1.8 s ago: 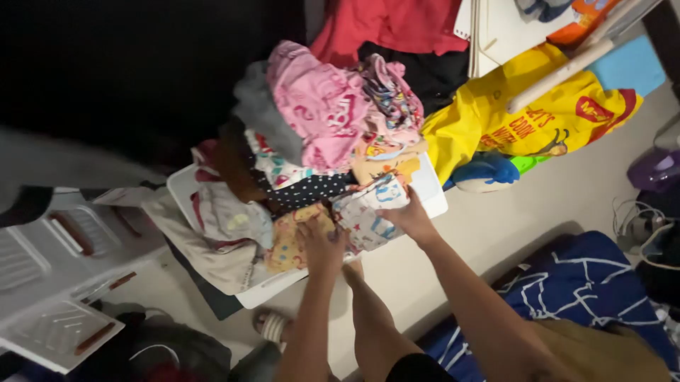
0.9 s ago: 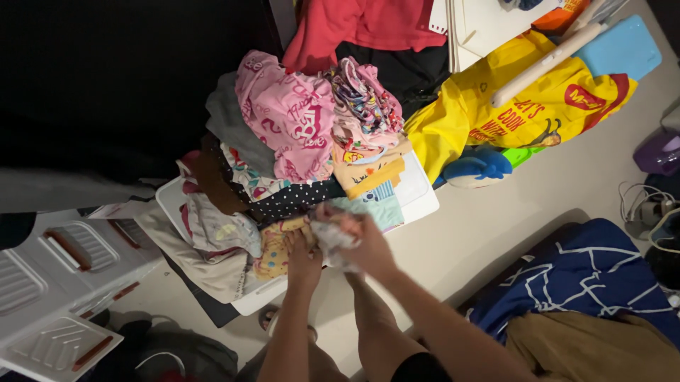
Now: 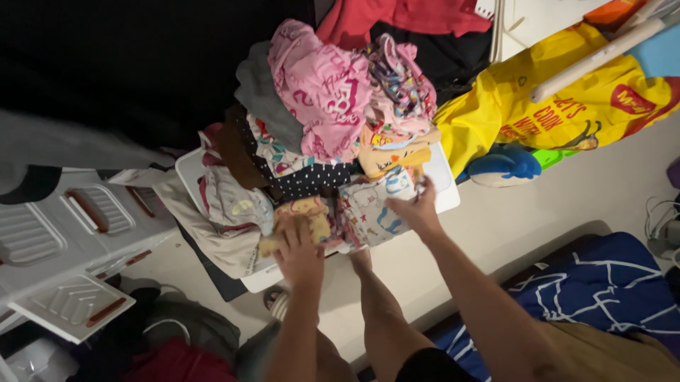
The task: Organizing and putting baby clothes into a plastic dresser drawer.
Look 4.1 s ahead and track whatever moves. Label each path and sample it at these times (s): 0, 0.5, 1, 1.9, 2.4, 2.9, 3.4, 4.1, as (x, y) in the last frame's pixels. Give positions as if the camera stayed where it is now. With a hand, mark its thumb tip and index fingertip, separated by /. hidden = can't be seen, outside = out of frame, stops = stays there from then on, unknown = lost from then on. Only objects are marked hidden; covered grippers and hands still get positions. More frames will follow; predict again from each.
white garment with blue and red print: (377, 209) (340, 214) stops
folded clothes stack with yellow patterned top: (299, 225) (320, 215) (318, 213) (187, 340) outside outside outside hidden
left hand: (325, 247)/(303, 215) (317, 238)/(300, 210) (310, 231)/(297, 216) outside outside outside outside outside
right hand: (389, 203)/(418, 181) (346, 243)/(349, 238) (328, 223)/(320, 235) (204, 305)/(203, 284) outside outside outside outside

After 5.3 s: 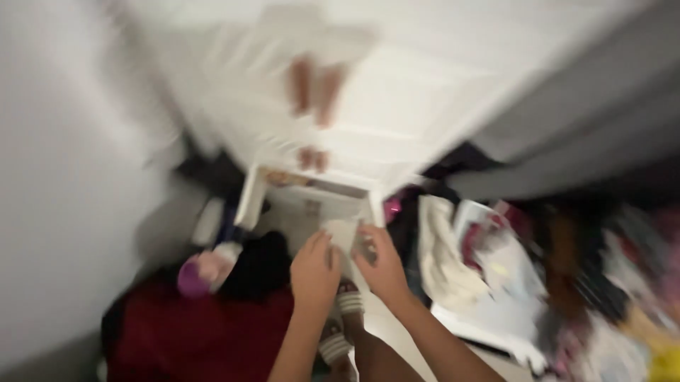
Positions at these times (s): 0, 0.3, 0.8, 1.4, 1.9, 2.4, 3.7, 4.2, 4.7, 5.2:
left hand: (335, 251)/(328, 238) (465, 290)/(462, 274) outside outside outside outside outside outside outside outside
right hand: (353, 253)/(359, 230) (503, 312)/(522, 285) outside outside outside outside outside outside outside outside

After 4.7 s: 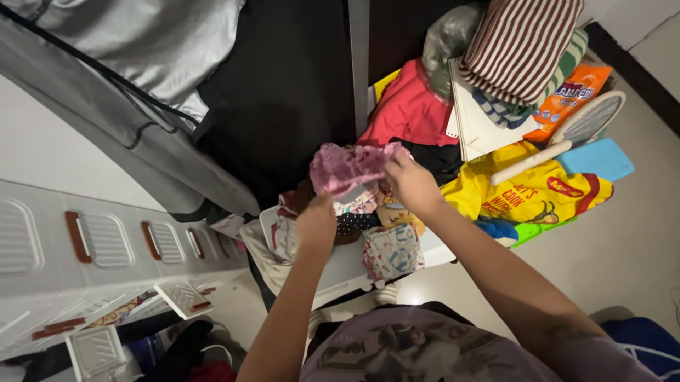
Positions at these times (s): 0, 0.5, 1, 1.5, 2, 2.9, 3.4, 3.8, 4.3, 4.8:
pink Barbie pants: (351, 169) (276, 154) (262, 244) (275, 240) (356, 178) (384, 161) (375, 168) (400, 151) (337, 195) (316, 274)
left hand: (330, 207)/(329, 202) (276, 144)/(241, 135) (260, 208)/(276, 182) (277, 203)/(277, 188) (331, 162)/(329, 130) (319, 198)/(315, 201) (318, 185)/(317, 187) (382, 157)/(371, 162) (334, 232)/(323, 217) (322, 298)/(322, 296)
right hand: (389, 177)/(388, 169) (325, 186)/(313, 174) (301, 199)/(272, 179) (301, 205)/(297, 158) (412, 189)/(378, 206) (442, 127)/(435, 136) (427, 160)/(430, 164) (404, 156)/(404, 159) (352, 200)/(337, 189) (317, 257)/(308, 248)

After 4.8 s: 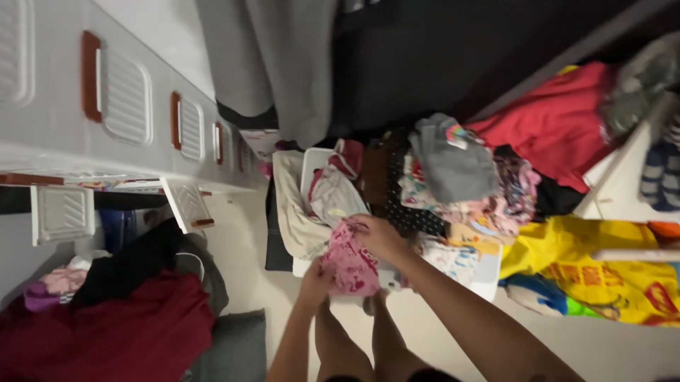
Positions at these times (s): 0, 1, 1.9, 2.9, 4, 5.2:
pink Barbie pants: (351, 260) (331, 229) (381, 227) stops
light gray garment with pastel print: (337, 197) (341, 185) (445, 265) (448, 250) stops
dark gray garment with rainbow patch: (453, 159) (453, 159) (453, 159) (466, 134) (329, 231) (348, 232)
red strawberry-print garment: hidden (432, 172) (432, 172) (432, 172) (432, 172) (443, 147)
left hand: (334, 269)/(333, 264) (361, 255)/(360, 247) (422, 250)/(412, 239) (468, 156)/(462, 147) (332, 261)/(325, 259) (451, 181)/(442, 162)
right hand: (354, 234)/(348, 218) (351, 204)/(357, 201) (475, 262)/(472, 266) (490, 193)/(496, 182) (332, 225)/(318, 198) (474, 144)/(470, 131)

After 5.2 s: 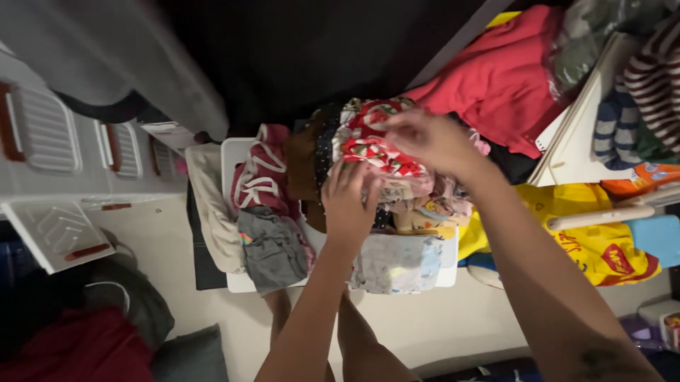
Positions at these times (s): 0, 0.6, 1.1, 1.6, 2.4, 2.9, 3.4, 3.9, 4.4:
red strawberry-print garment: (380, 140) (416, 99) (247, 196) (253, 186) (208, 184) stops
pale pink garment with small print: hidden (390, 157) (390, 157) (390, 147) (402, 134) (316, 169) (270, 195) (262, 201) (262, 201)
white garment with colorful cartoon print: (346, 127) (346, 127) (346, 127) (346, 127) (346, 127) (346, 127) (330, 149) (340, 148) (363, 144)
left hand: (379, 183)/(366, 162) (360, 170)/(355, 151) (249, 209)/(244, 203) (255, 196)/(224, 187) (315, 180)/(308, 170) (272, 184)/(294, 170) (264, 203)/(241, 189) (332, 164)/(329, 162) (349, 170)/(339, 166)
right hand: (395, 139)/(393, 123) (440, 107)/(435, 81) (326, 237)/(319, 221) (384, 181)/(374, 151) (406, 142)/(403, 139) (358, 194)/(355, 177) (348, 187)/(349, 147) (396, 136)/(390, 135) (380, 141)/(398, 121)

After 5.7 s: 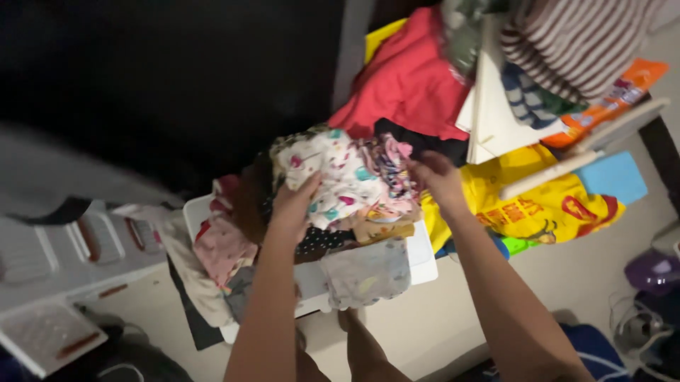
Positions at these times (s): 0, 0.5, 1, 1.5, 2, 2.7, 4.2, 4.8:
white garment with colorful cartoon print: (335, 176) (356, 178) (344, 171) (309, 170) (309, 170) (309, 170) hidden hidden
pink Minnie Mouse garment: (398, 154) (425, 159) (441, 160) (368, 193) (379, 186) (266, 271) (199, 352) outside
left hand: (316, 176)/(313, 169) (368, 176)/(352, 158) (378, 177)/(369, 166) (351, 184)/(345, 174) (359, 212)/(353, 169) (237, 264)/(256, 246) (142, 327)/(176, 270) (161, 363)/(145, 299)
right hand: (419, 164)/(423, 155) (435, 163)/(426, 167) (446, 162)/(433, 154) (399, 212)/(389, 201) (407, 188)/(394, 176) (313, 225)/(306, 234) (224, 292)/(209, 239) (218, 335)/(187, 276)

